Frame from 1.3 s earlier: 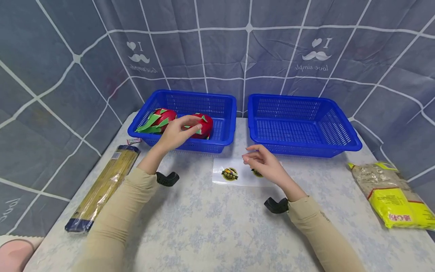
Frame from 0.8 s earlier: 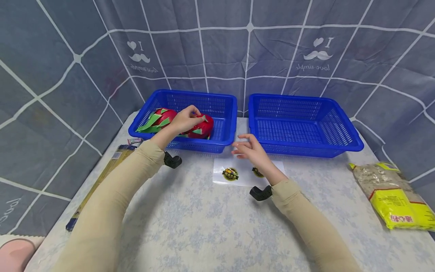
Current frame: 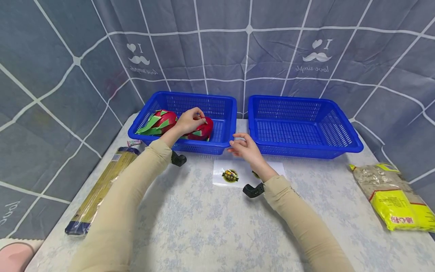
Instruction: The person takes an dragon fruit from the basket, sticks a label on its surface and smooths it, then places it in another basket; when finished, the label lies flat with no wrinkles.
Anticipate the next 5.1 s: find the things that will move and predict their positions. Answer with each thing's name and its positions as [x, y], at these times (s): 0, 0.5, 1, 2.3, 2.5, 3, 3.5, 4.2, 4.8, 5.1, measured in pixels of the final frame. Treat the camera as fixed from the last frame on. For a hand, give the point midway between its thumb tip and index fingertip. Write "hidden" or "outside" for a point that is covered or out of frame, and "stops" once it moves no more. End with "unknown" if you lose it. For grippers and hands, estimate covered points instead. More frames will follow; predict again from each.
red dragon fruit with green leaves: [198, 129] [199, 129] [195, 124] [242, 182] [243, 193] [245, 194] [245, 204] stops
left hand: [202, 119] [200, 120] [190, 110] [244, 203] [249, 216] [251, 215] [233, 193] [238, 202] [237, 204] [233, 196]
right hand: [230, 139] [229, 139] [231, 140] [253, 182] [255, 193] [258, 194] [259, 206] [259, 202] [262, 205] [267, 189]

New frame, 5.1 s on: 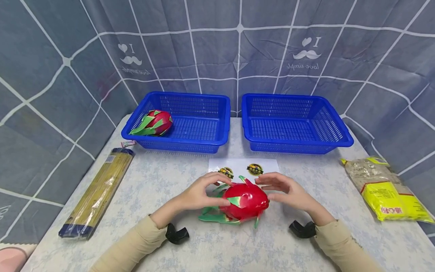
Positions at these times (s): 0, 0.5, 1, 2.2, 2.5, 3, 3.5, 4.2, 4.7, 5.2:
round black and gold sticker: [255, 168] [255, 168] [254, 169] [262, 166] [258, 187] [251, 199] stops
left hand: [227, 193] [210, 170] [210, 173] [211, 169] [223, 180] [237, 194] [240, 195] [242, 197] stops
right hand: [261, 185] [259, 164] [256, 168] [262, 170] [257, 185] [250, 198] [247, 199] [247, 198] [246, 197] [251, 199]

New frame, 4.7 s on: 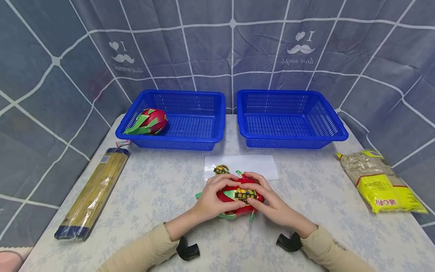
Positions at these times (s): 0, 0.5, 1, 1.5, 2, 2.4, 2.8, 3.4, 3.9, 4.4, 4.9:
red dragon fruit with green leaves: [239, 197] [239, 197] [239, 197] [238, 197] [239, 196] [238, 197] [238, 197] [239, 198] [241, 199] [268, 191] [293, 111]
round black and gold sticker: [245, 196] [245, 196] [244, 194] [245, 195] [245, 195] [245, 196] [245, 195] [247, 199] [249, 199] [285, 186] [301, 112]
left hand: [240, 197] [237, 196] [241, 196] [235, 192] [240, 196] [236, 192] [234, 194] [239, 201] [238, 199] [236, 168] [247, 136]
right hand: [242, 194] [247, 195] [247, 197] [249, 192] [243, 195] [246, 194] [246, 194] [246, 202] [246, 197] [281, 182] [302, 109]

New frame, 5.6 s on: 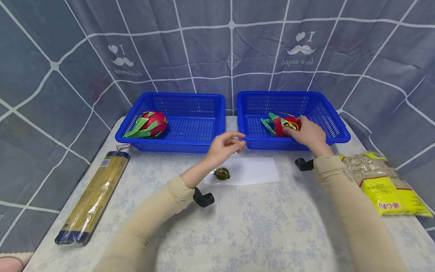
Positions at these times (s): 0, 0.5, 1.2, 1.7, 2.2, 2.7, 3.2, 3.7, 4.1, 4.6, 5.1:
red dragon fruit with green leaves: [152, 125] [152, 125] [152, 125] [152, 125] [152, 124] [153, 124] [154, 123] [163, 120] [186, 113] [230, 175] [233, 196]
left hand: [241, 139] [176, 86] [148, 102] [148, 110] [147, 114] [148, 116] [149, 114] [156, 106] [176, 101] [215, 168] [216, 193]
right hand: [289, 123] [248, 114] [215, 134] [215, 137] [215, 137] [215, 137] [215, 137] [215, 137] [225, 126] [245, 168] [247, 193]

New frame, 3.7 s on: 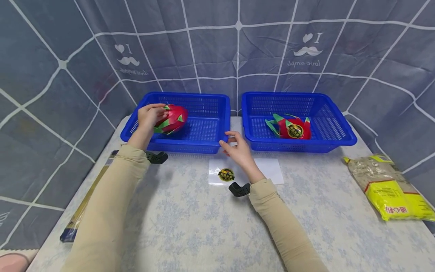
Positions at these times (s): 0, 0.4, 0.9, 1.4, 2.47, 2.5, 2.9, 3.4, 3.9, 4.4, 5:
red dragon fruit with green leaves: [170, 119] [195, 113] [237, 175] [239, 197] [237, 198] [237, 199] [241, 211] [238, 201] [238, 209] [238, 205] [234, 208]
left hand: [162, 106] [182, 101] [221, 169] [221, 194] [222, 188] [223, 189] [226, 200] [228, 201] [228, 206] [228, 207] [208, 174]
right hand: [221, 137] [231, 127] [251, 169] [252, 194] [251, 194] [251, 195] [249, 204] [247, 202] [249, 203] [250, 204] [253, 180]

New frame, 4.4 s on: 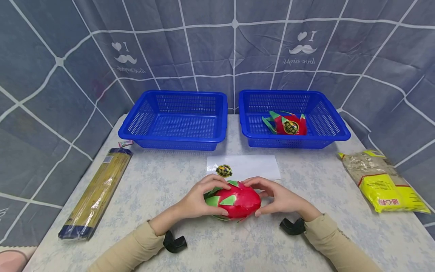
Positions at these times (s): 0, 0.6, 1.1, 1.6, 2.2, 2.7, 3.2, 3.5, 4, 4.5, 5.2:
round black and gold sticker: [224, 171] [224, 171] [224, 171] [224, 171] [224, 170] [238, 165] [247, 191] [244, 202] stops
left hand: [226, 202] [206, 171] [206, 174] [208, 177] [208, 176] [207, 175] [226, 197] [228, 195] [228, 193] [229, 197] [232, 202]
right hand: [247, 199] [250, 175] [229, 162] [226, 165] [226, 167] [240, 162] [251, 183] [247, 192] [242, 194] [242, 201] [234, 201]

